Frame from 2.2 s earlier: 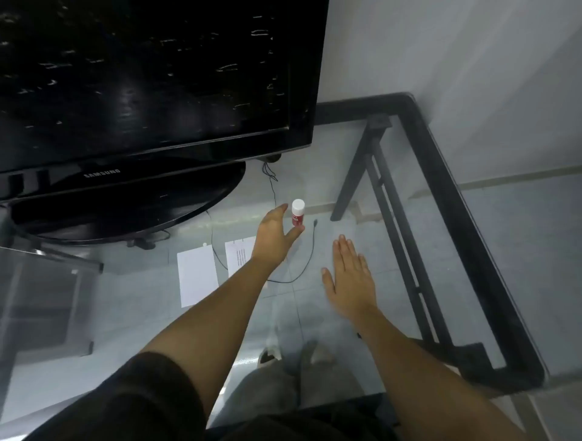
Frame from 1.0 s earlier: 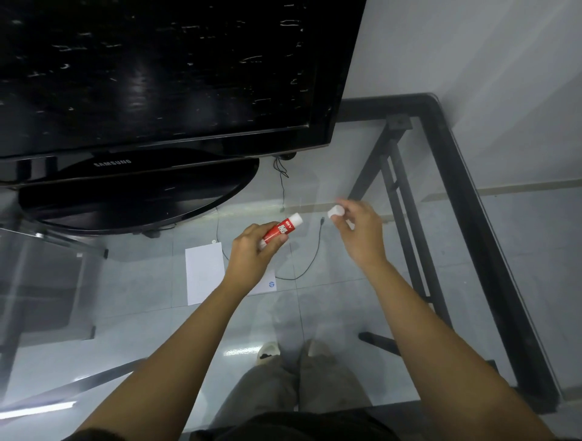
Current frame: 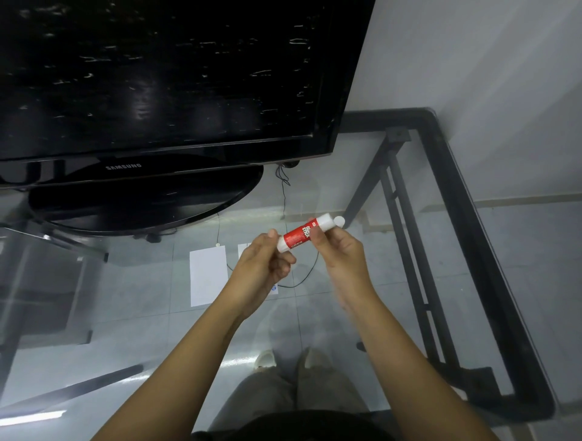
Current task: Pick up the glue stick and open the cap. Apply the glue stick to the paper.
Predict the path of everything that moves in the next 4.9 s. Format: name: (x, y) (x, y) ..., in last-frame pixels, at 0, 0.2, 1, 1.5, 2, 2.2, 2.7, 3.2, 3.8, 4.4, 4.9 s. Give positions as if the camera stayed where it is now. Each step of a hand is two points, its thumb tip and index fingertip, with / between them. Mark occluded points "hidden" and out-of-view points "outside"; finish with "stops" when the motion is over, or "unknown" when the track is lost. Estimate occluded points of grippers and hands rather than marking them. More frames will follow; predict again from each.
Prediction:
red and white glue stick: (304, 234) (304, 232) (291, 230) (284, 230) (238, 227) (230, 235) (235, 257) (260, 285) (262, 270) (266, 274) (262, 254)
white paper with printed text: (246, 253) (246, 253) (246, 253) (246, 253) (255, 272) (256, 270) (280, 272) stops
left hand: (277, 230)/(289, 239) (284, 243)/(282, 241) (277, 252)/(273, 232) (262, 252)/(256, 243) (226, 243)/(221, 230) (217, 249)/(212, 237) (223, 250)/(225, 251) (269, 296)/(266, 283) (272, 285)/(266, 275) (274, 287)/(268, 275) (274, 272)/(268, 263)
right hand: (310, 227)/(304, 227) (313, 224)/(303, 227) (299, 222)/(288, 226) (285, 227)/(277, 231) (263, 274)/(267, 239) (268, 287)/(269, 253) (292, 290)/(295, 254) (289, 292)/(294, 254) (290, 291)/(295, 254) (285, 291)/(294, 254) (291, 286)/(295, 254)

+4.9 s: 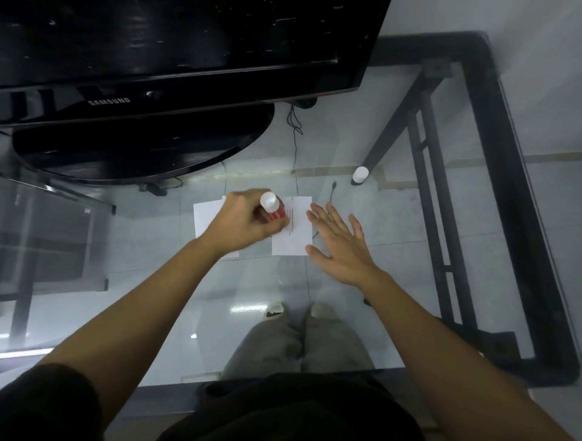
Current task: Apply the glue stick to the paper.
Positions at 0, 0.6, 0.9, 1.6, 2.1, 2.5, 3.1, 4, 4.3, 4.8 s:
red and white glue stick: (274, 207) (283, 211) (287, 200) (286, 185) (292, 183) (298, 191) (300, 225) (273, 194) (281, 236) (274, 236)
left hand: (287, 228)/(280, 218) (293, 230)/(283, 222) (296, 212)/(286, 207) (298, 201)/(287, 198) (302, 193)/(293, 189) (307, 203)/(298, 198) (310, 239)/(302, 231) (280, 203)/(275, 197) (290, 249)/(287, 236) (278, 244)/(276, 231)
right hand: (305, 243)/(310, 208) (307, 248)/(315, 204) (305, 246)/(315, 199) (305, 247)/(320, 195) (305, 246)/(322, 193) (306, 246)/(330, 190) (305, 245)/(327, 192) (307, 246)/(308, 210) stops

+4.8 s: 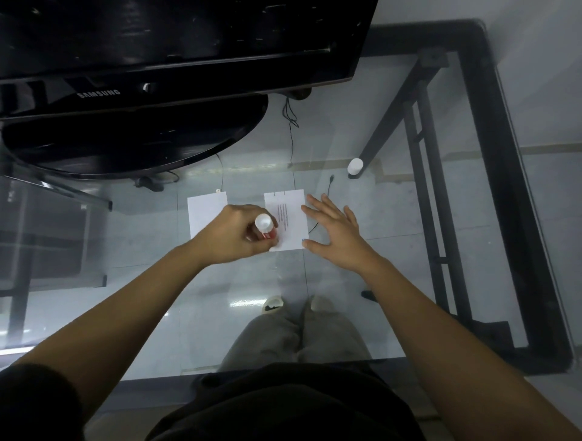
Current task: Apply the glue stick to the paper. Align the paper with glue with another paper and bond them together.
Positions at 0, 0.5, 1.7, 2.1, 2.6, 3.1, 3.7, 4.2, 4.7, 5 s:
red and white glue stick: (267, 228) (267, 168) (329, 147) stops
white paper with printed text: (286, 220) (286, 220) (286, 220) (287, 221) (287, 218) (304, 209) (338, 212) (336, 214) (338, 210) (308, 208)
blank white paper: (206, 216) (206, 216) (206, 216) (206, 216) (206, 216) (206, 216) (268, 222) (281, 219) (279, 222) (260, 225)
left hand: (273, 236)/(270, 224) (258, 169)/(262, 172) (273, 185)/(272, 176) (287, 200)/(275, 201) (271, 198)/(261, 184) (227, 207)/(233, 195) (263, 230)/(262, 213) (276, 225)/(276, 207) (274, 216)/(271, 196) (290, 186)/(291, 196)
right hand: (303, 239)/(303, 203) (309, 234)/(311, 199) (301, 238)/(303, 203) (302, 238)/(303, 202) (300, 234)/(313, 195) (324, 212)/(327, 200) (351, 218)/(356, 206) (350, 220)/(353, 207) (353, 215)/(355, 203) (320, 223)/(320, 211)

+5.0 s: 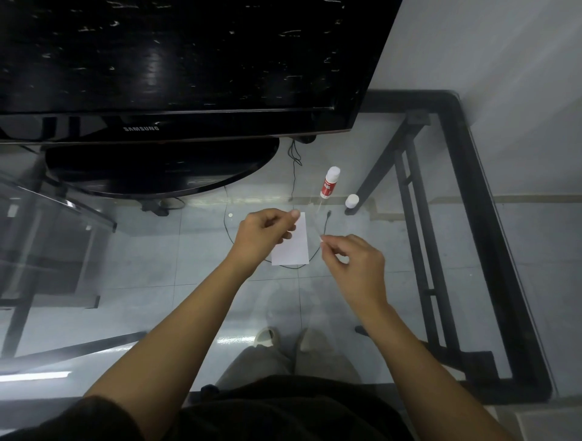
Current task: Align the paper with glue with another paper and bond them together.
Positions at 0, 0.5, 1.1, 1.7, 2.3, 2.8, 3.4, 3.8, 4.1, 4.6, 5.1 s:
white paper with printed text: (313, 231) (301, 253) (290, 240) stops
left hand: (298, 212)/(297, 221) (284, 231)/(284, 238) (273, 219)/(260, 212) (274, 218)/(260, 211) (275, 218)/(258, 210) (276, 219)/(257, 211) (277, 220)/(255, 217) (279, 237)/(254, 227) (284, 249)/(261, 236) (282, 275)/(284, 240) (282, 239)/(277, 213)
right hand: (322, 246)/(322, 236) (320, 228)/(326, 221) (305, 215)/(308, 215) (303, 212)/(307, 213) (302, 212)/(308, 212) (302, 211)/(308, 210) (296, 242)/(296, 217) stops

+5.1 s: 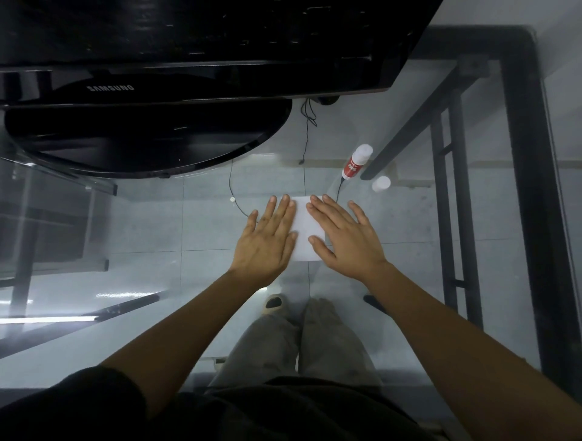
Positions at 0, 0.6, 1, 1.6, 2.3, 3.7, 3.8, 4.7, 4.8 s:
left hand: (295, 231)/(289, 199) (294, 232)/(288, 201) (294, 233)/(289, 201) (295, 233)/(289, 201) (296, 234)/(289, 201) (292, 256)/(307, 224) (294, 267)/(312, 238) (303, 228)/(289, 192) (302, 226)/(286, 191)
right hand: (311, 234)/(312, 202) (321, 259)/(324, 222) (308, 281)/(318, 247) (302, 259)/(308, 220) (312, 239)/(319, 201) (314, 243)/(322, 195) stops

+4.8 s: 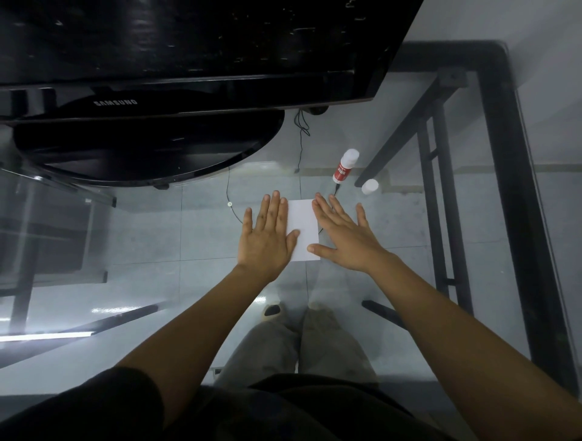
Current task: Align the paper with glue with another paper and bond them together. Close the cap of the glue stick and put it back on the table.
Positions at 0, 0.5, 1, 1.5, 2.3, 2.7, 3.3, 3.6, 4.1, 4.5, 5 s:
red and white glue stick: (345, 166) (345, 166) (345, 166) (318, 168) (348, 181) (344, 170) (336, 167) (343, 158) (322, 163) (319, 162) (322, 157)
left hand: (296, 228)/(280, 195) (287, 218)/(270, 188) (351, 179)/(342, 158) (317, 179)/(313, 164) (341, 207)/(335, 191) (299, 182)/(322, 187) (292, 179)/(301, 242) (311, 202)/(306, 193) (276, 174)/(302, 199) (289, 188)/(288, 253) (323, 216)/(293, 173)
right hand: (307, 243)/(315, 196) (325, 231)/(332, 197) (352, 235)/(368, 206) (350, 235)/(366, 206) (354, 159)/(338, 167) (356, 154)/(335, 154) (356, 149)/(335, 143) (368, 135)/(345, 130) (344, 144)/(322, 138) (340, 145)/(321, 141) (341, 140)/(326, 132)

